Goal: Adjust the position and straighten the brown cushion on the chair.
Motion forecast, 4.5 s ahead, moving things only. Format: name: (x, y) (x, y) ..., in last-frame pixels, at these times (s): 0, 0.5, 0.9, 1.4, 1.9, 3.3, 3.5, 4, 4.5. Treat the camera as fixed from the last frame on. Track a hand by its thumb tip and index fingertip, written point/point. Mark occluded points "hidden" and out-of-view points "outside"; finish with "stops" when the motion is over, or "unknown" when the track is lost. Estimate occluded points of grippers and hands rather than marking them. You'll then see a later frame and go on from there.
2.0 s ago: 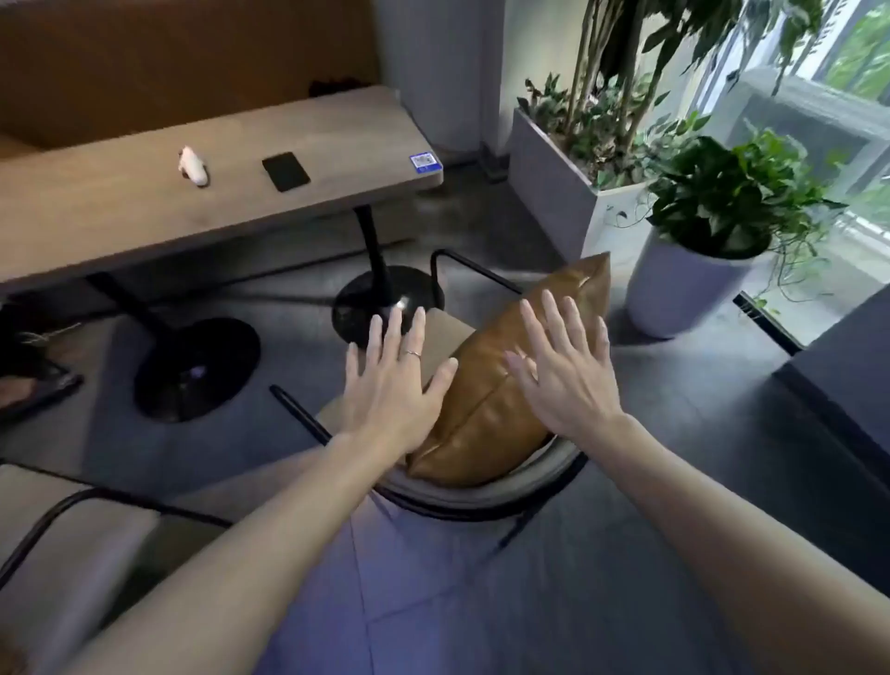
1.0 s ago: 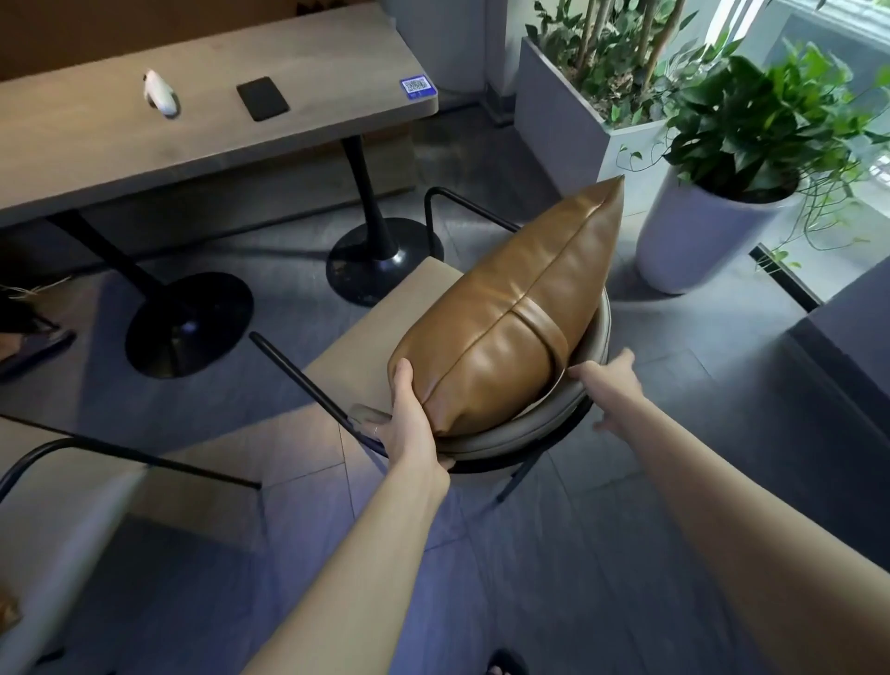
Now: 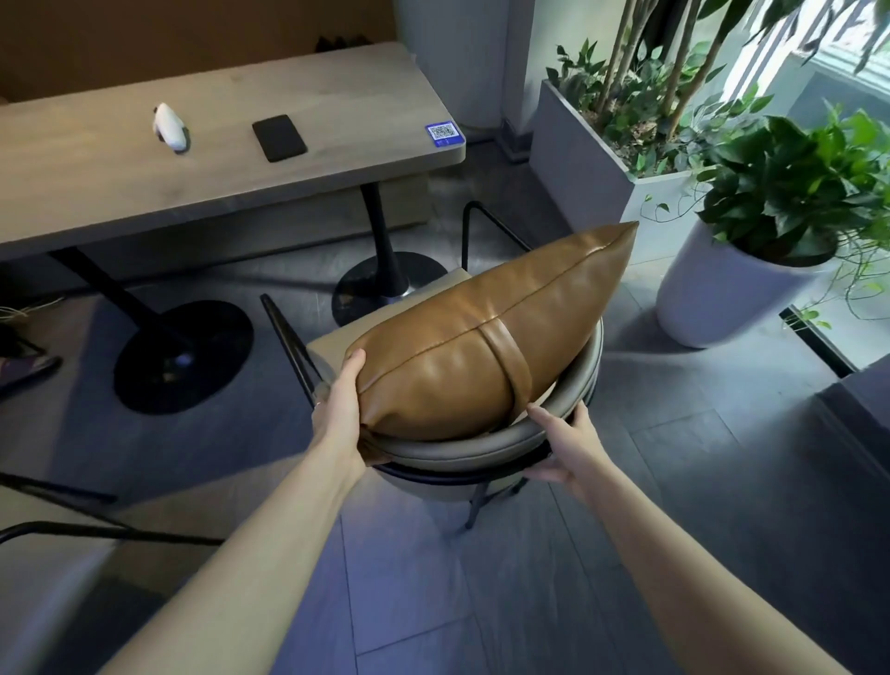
grey padded chair with black metal frame: (452, 397) (411, 359) (394, 344) (403, 354) (402, 352) (372, 345) (373, 346) (379, 345) (392, 322)
brown leather cushion: (487, 338) (434, 306) (413, 292) (404, 294) (379, 296) (317, 293) (315, 294) (329, 295) (376, 258)
left hand: (366, 348)/(349, 390) (305, 278)/(305, 312) (261, 260)/(290, 292) (378, 309)/(340, 345) (334, 280)/(317, 313) (456, 314)/(442, 217) (456, 315)/(443, 220) (453, 302)/(437, 232) (296, 338)/(268, 287)
right hand: (524, 408)/(546, 400) (447, 358)/(496, 361) (419, 335)/(477, 344) (488, 314)/(528, 314) (464, 303)/(508, 290) (455, 294)/(496, 275) (453, 290)/(493, 273) (467, 305)/(486, 309) (332, 325)/(329, 284)

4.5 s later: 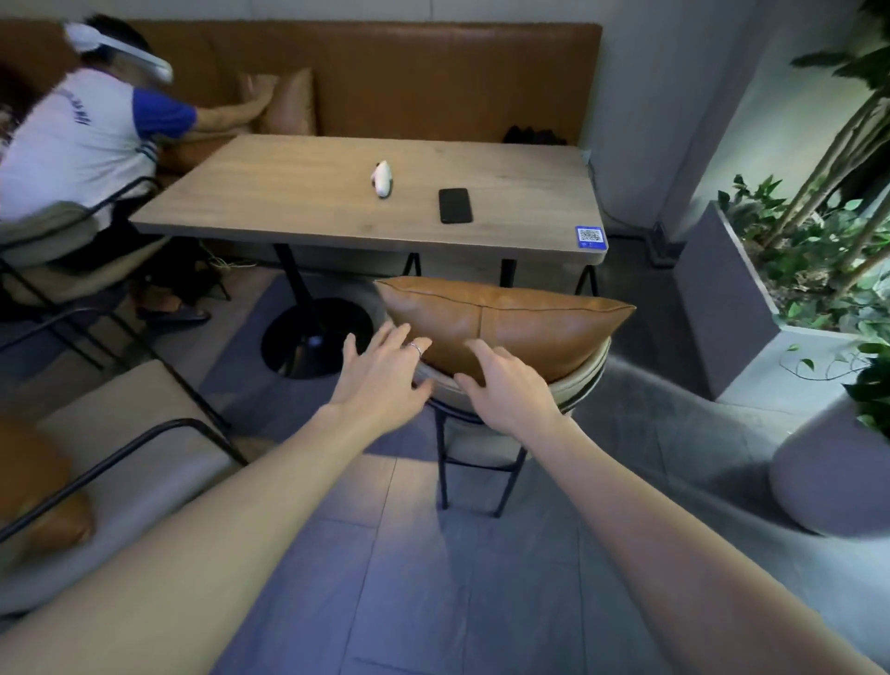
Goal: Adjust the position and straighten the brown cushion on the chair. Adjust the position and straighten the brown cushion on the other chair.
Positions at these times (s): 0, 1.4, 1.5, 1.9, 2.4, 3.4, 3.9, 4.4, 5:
grey padded chair with black metal frame: (104, 473) outside outside outside outside (75, 412) (143, 370) (153, 348) (154, 347)
brown leather cushion: (35, 487) outside outside outside outside (3, 421) (110, 359) (125, 332) (159, 325)
left hand: (422, 372)/(417, 329) outside outside outside outside outside (31, 331)/(22, 377) (40, 304)/(49, 348) (54, 295)/(75, 325)
right hand: (450, 372)/(458, 341) outside outside outside outside (90, 437)/(113, 441) (179, 353)/(239, 350) (94, 369)/(178, 377) (139, 361)/(194, 368)

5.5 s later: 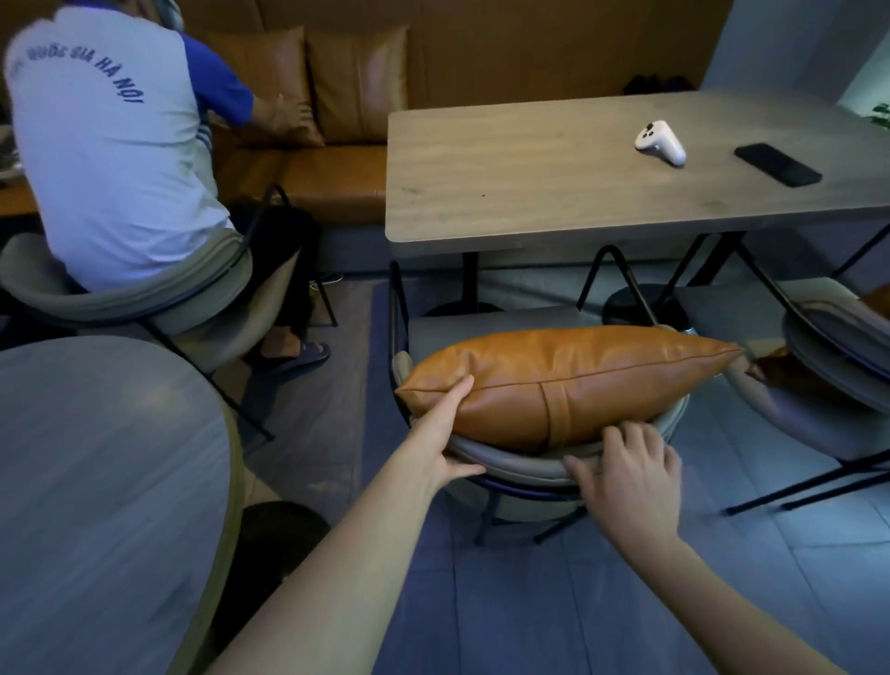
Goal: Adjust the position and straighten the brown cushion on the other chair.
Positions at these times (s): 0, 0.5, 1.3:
right hand: (564, 464)/(599, 453) (501, 469)/(519, 472) (478, 506)/(490, 464)

